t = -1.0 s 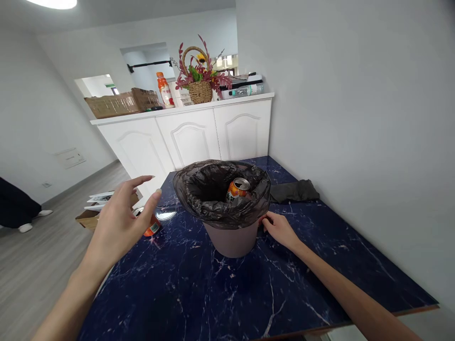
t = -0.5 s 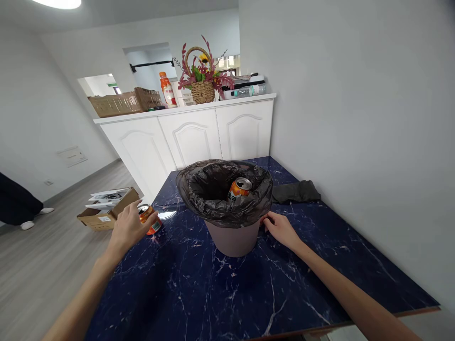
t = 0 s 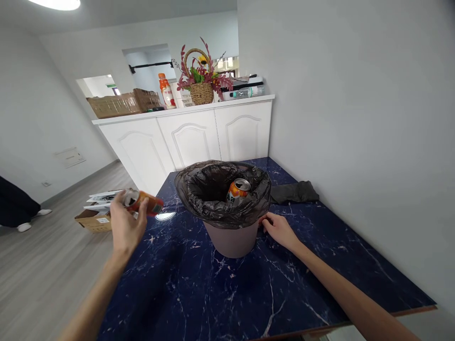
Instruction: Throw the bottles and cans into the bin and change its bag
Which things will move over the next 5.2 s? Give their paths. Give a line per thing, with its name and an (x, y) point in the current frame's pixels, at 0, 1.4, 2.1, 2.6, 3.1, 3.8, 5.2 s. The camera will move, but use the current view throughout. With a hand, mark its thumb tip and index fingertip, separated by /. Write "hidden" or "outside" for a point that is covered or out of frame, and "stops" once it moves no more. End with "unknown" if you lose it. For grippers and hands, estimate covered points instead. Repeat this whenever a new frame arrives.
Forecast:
orange soda can: (144, 202) (221, 190) (221, 190) (221, 190) hidden hidden hidden
filled black trash bag: (223, 194) (223, 194) (222, 196) (218, 179) (223, 181) (227, 186) (230, 179)
left hand: (150, 199)/(128, 189) (165, 156)/(156, 181) (193, 172)/(186, 164) (168, 157)/(160, 143) unknown
right hand: (264, 220)/(259, 225) (266, 208)/(262, 212) (251, 172)/(253, 162) (274, 139)/(270, 133) (304, 118)/(316, 112) (256, 169)/(268, 175) (290, 178)/(260, 148)

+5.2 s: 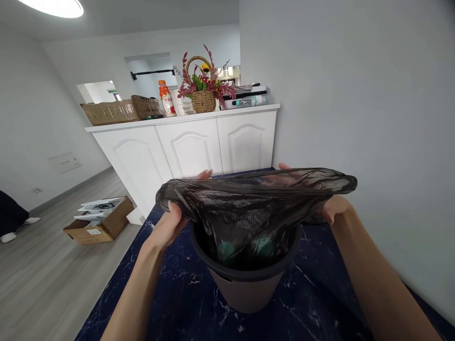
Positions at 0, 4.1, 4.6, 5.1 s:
filled black trash bag: (247, 216) (234, 248) (243, 267) (263, 270)
right hand: (326, 215)/(278, 169) (247, 289)/(251, 309) (252, 221)/(257, 254) (254, 235)/(260, 269)

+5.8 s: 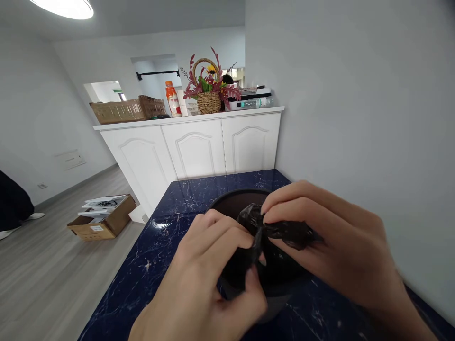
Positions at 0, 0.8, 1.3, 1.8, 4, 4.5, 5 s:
filled black trash bag: (267, 242) (247, 240) (253, 239) (251, 249) (382, 257) (348, 243) (352, 246)
mauve plastic bin: (272, 298) (272, 298) (272, 298) (272, 298) (242, 283) (225, 257) (220, 249)
left hand: (251, 262)/(255, 271) (219, 205)/(224, 208) (195, 186)/(195, 202) (217, 204)/(222, 230) (207, 220)/(214, 190) (193, 210)/(195, 189) (186, 208)/(185, 189)
right hand: (274, 228)/(269, 239) (266, 232)/(256, 226) (295, 215)/(298, 216) (252, 245)/(246, 232) (434, 230)/(441, 234) (395, 239)/(399, 249) (445, 273)/outside

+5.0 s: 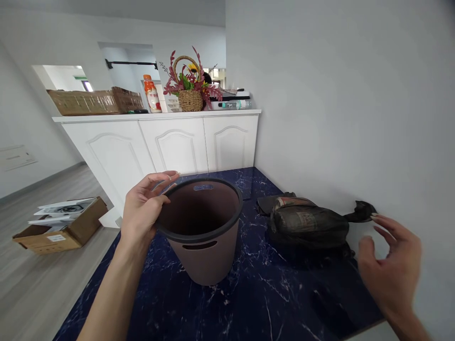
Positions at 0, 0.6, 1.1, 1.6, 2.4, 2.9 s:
empty black trash bag: (267, 204) (267, 204) (267, 204) (262, 205) (250, 208) (248, 210)
mauve plastic bin: (203, 234) (200, 228) (200, 220) (203, 204) stops
left hand: (170, 201)/(169, 183) (166, 201)/(161, 189) (171, 200)/(171, 191) (163, 183)/(166, 189) (201, 223)/(207, 246) (202, 225)/(208, 246)
right hand: (363, 236)/(372, 214) (239, 240)/(241, 222) (243, 220)/(255, 212) (245, 222)/(252, 212) (242, 223)/(239, 220) (243, 220)/(247, 218)

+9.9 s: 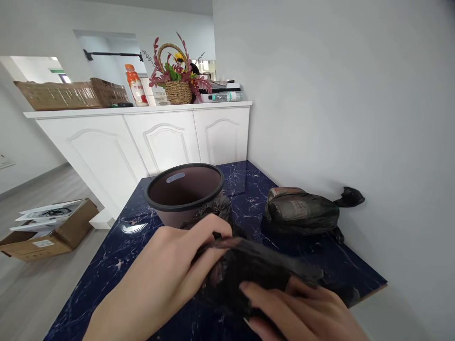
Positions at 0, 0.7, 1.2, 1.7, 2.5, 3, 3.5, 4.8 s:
empty black trash bag: (249, 268) (184, 241) (148, 211) (206, 175) (165, 190) (133, 202) (159, 154) (196, 173)

